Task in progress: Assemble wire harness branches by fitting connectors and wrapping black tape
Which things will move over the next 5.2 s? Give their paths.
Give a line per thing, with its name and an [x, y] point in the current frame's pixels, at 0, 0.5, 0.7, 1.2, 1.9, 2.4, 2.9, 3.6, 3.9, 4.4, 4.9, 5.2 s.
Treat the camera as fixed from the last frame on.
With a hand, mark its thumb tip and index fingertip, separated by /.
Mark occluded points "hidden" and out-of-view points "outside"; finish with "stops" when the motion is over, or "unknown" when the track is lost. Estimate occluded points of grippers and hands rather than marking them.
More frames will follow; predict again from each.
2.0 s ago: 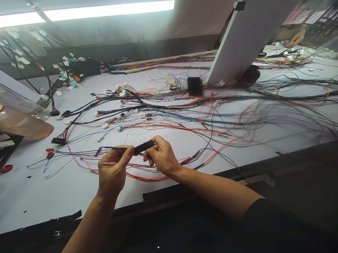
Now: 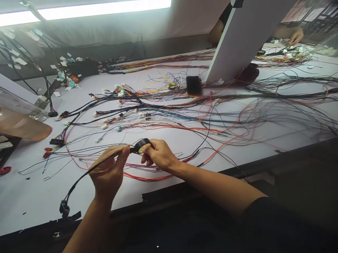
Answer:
black tape roll: [143, 145] [134, 150] [132, 158] [135, 165] [148, 146] [148, 146] [140, 146] [136, 164] [149, 162] [156, 146] [148, 149] [137, 159]
black wire branch with dark connector: [111, 156] [107, 151] [105, 148] [108, 148] [114, 153] [118, 153] [114, 149] [113, 145] [114, 146] [113, 154] [113, 148] [113, 147]
left hand: [129, 153]/[128, 150] [127, 149]/[125, 149] [126, 147]/[125, 146] [126, 146]/[125, 146] [132, 151]/[129, 150] [138, 154]/[137, 154] [134, 150]/[132, 151] [135, 149]/[132, 147] [132, 147]/[131, 148] [132, 153]/[130, 153] [130, 149]/[127, 148] [130, 147]/[128, 150]
right hand: [141, 148]/[141, 153] [131, 163]/[135, 152] [130, 173]/[135, 162] [132, 158]/[130, 157] [145, 147]/[148, 148] [146, 147]/[146, 148] [137, 159]/[141, 152] [137, 155]/[131, 157] [146, 158]/[151, 155] [154, 146]/[158, 146] [157, 151]/[156, 139] [141, 163]/[145, 151]

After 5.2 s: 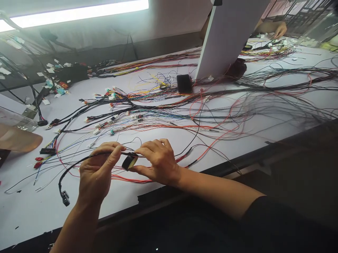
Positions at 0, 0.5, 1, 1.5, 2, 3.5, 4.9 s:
black tape roll: [129, 162] [131, 169] [151, 156] [149, 157] [153, 148] [132, 167] [117, 133]
black wire branch with dark connector: [102, 153] [104, 151] [104, 157] [111, 157] [106, 161] hidden [74, 151]
left hand: [120, 151]/[118, 154] [121, 149]/[118, 151] [121, 153]/[119, 155] [133, 156]/[134, 155] [133, 156]/[131, 151] unknown
right hand: [133, 166]/[137, 153] [135, 163]/[128, 162] [152, 151]/[152, 149] [151, 151]/[152, 150] [152, 149]/[150, 149] [132, 175]/[134, 174] [125, 135]/[121, 134]

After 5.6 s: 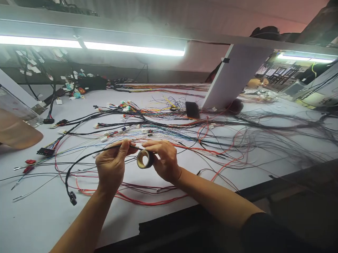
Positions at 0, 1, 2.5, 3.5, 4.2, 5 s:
black tape roll: [145, 159] [153, 146] [136, 155] [160, 144] [149, 151] hidden
black wire branch with dark connector: [96, 152] [113, 155] [80, 145] [104, 151] [107, 150] [108, 149]
left hand: [128, 143]/[128, 143] [145, 152]/[144, 149] [132, 138]/[130, 137] [141, 147]/[139, 145] [145, 152]/[143, 152] [147, 154]/[145, 161]
right hand: [147, 152]/[145, 151] [153, 145]/[152, 146] [141, 159]/[142, 151] [158, 145]/[153, 151] [155, 148]/[151, 134] [149, 156]/[145, 157]

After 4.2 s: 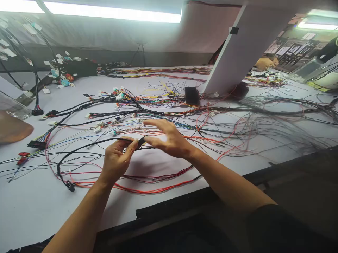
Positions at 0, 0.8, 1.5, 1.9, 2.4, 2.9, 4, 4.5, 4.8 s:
black tape roll: [142, 142] hidden hidden hidden [166, 111] stops
black wire branch with dark connector: [95, 143] [97, 140] [94, 132] [85, 134] [85, 134] [77, 141] [63, 147] [60, 167] [69, 173]
left hand: [137, 143]/[136, 143] [140, 145]/[139, 152] [140, 146]/[138, 149] [126, 137]/[131, 142] [126, 138]/[134, 133] [78, 132]/[90, 133] [21, 115]/[43, 127] [24, 143]/[37, 148] [39, 156]/[43, 156]
right hand: [148, 139]/[143, 124] [144, 147]/[140, 148] [142, 119]/[143, 123] [158, 104]/[159, 106] [129, 145]/[130, 151] [132, 158]/[135, 160] [116, 166]/[121, 168] [116, 173]/[124, 172] [119, 172]/[123, 172]

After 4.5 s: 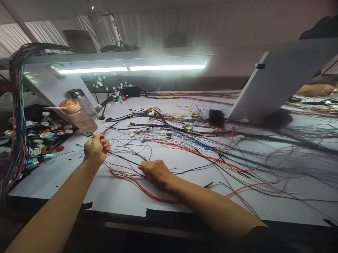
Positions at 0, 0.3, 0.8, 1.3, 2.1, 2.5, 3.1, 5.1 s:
black wire branch with dark connector: [111, 153] [115, 157] [119, 156] [125, 157] [138, 160] stops
red wire bundle: [157, 198] [157, 198] [157, 198] [157, 198] [157, 198] [155, 194] [156, 186] hidden
left hand: [98, 134]/[103, 138] [101, 143]/[103, 144] [105, 151]/[106, 150] [108, 151]/[107, 153] [127, 188]/[134, 178] [135, 191]/[143, 182] [128, 146]/[129, 141] unknown
right hand: [140, 169]/[144, 171] [142, 169]/[144, 171] [151, 171]/[154, 172] [152, 170]/[153, 171] [157, 162]/[155, 161] [162, 201]/[158, 197] [162, 189]/[156, 187] unknown

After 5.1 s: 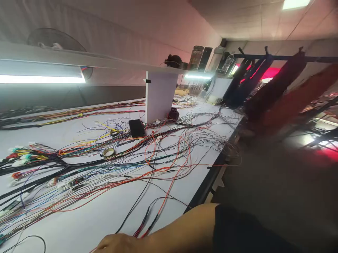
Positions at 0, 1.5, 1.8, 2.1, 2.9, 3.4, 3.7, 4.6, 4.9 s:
small white connector: hidden [142, 136] [142, 136] [139, 143] hidden hidden hidden hidden hidden

